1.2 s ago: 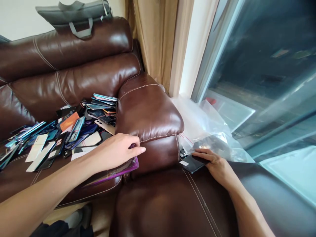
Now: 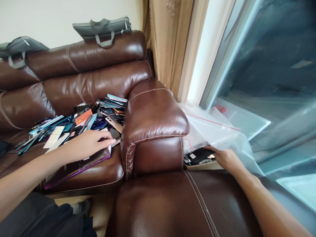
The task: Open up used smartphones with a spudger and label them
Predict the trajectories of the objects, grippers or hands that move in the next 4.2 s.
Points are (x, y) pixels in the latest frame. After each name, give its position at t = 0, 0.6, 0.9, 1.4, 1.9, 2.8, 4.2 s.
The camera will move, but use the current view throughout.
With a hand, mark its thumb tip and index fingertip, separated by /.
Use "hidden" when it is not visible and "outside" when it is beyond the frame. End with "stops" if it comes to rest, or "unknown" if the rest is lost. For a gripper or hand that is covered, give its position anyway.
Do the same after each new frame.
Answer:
purple phone body: (79, 168) (86, 165) (127, 191) (144, 184) (142, 185) (142, 184) (146, 188)
copper-backed phone screen panel: (201, 155) (201, 156) (191, 159) (173, 160) (170, 161) (171, 162) (171, 165)
large clear plastic zip bag: (220, 132) (220, 130) (213, 127) (206, 132) stops
left hand: (116, 141)/(111, 146) (122, 141)/(117, 147) (159, 163)/(157, 173) (161, 158)/(163, 168) (156, 158)/(157, 169) (152, 157)/(159, 181) (146, 157)/(150, 165)
right hand: (214, 153)/(205, 147) (215, 154)/(202, 147) (200, 153)/(189, 148) (189, 156)/(176, 150) (182, 161)/(174, 151) (182, 156)/(182, 162) (182, 161)/(175, 158)

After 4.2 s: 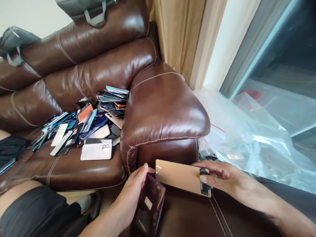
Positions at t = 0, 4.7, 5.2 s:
purple phone body: (149, 206) outside hidden
left hand: (148, 164)/(154, 173) outside unknown

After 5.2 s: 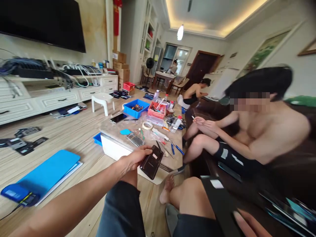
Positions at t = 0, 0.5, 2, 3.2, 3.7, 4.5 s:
purple phone body: (152, 162) (131, 135) (94, 127) (139, 125) (141, 128) (132, 120)
copper-backed phone screen panel: hidden (152, 145) hidden (147, 140) stops
working black smartphone: (118, 118) (118, 118) (113, 114) (157, 126) (160, 124) (138, 140)
left hand: (155, 153)/(155, 149) (132, 138)/(129, 133) (94, 129)/(102, 130) (138, 126)/(140, 133) (137, 127)/(145, 133) (127, 122)/(139, 125)

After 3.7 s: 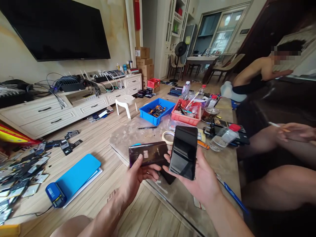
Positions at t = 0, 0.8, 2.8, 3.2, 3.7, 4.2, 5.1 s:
purple phone body: (149, 155) (134, 140) (132, 142) (131, 142) stops
working black smartphone: (184, 152) (138, 184) (138, 185) (135, 185) stops
left hand: (141, 154)/(156, 164) (127, 143)/(145, 152) (128, 143)/(144, 153) (126, 142)/(142, 153) (125, 143)/(140, 154) stops
right hand: (195, 146)/(176, 145) (145, 181)/(136, 178) (132, 202)/(135, 182) (137, 200)/(134, 182) (139, 196)/(133, 183) (138, 205)/(132, 182) (143, 196)/(132, 186)

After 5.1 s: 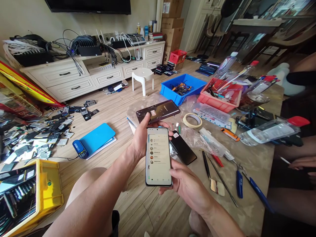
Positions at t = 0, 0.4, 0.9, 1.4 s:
purple phone body: (158, 112) (157, 112) (159, 113) (164, 117)
working black smartphone: (159, 157) (158, 156) (160, 157) (164, 161)
left hand: (149, 113)/(168, 126) (149, 113)/(167, 127) (150, 115)/(169, 128) (156, 118)/(175, 131)
right hand: (167, 169)/(155, 157) (166, 174)/(154, 154) (165, 167)/(156, 155) (166, 166)/(159, 150)

